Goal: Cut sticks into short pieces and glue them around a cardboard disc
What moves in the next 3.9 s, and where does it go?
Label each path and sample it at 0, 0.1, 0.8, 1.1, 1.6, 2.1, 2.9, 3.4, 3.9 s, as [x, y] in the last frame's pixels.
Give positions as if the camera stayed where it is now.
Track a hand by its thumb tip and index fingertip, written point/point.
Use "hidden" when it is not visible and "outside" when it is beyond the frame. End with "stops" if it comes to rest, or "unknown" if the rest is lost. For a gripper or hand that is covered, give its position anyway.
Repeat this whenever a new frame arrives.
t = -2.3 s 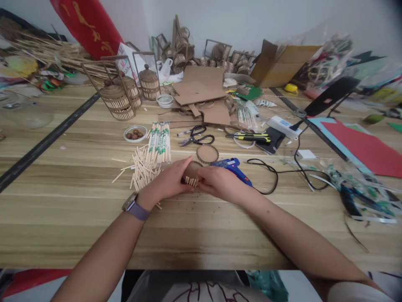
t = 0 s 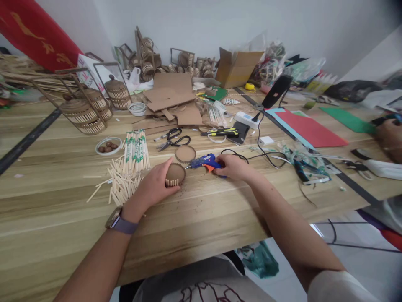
blue hot glue gun: [207, 162] [209, 160] [207, 165] [208, 171] [207, 177] [203, 180] stops
right hand: [215, 172]/[216, 169] [216, 169]/[216, 167] [205, 178]/[207, 177] [204, 183]/[204, 182] [202, 187]/[203, 185] [199, 188]/[203, 187] stops

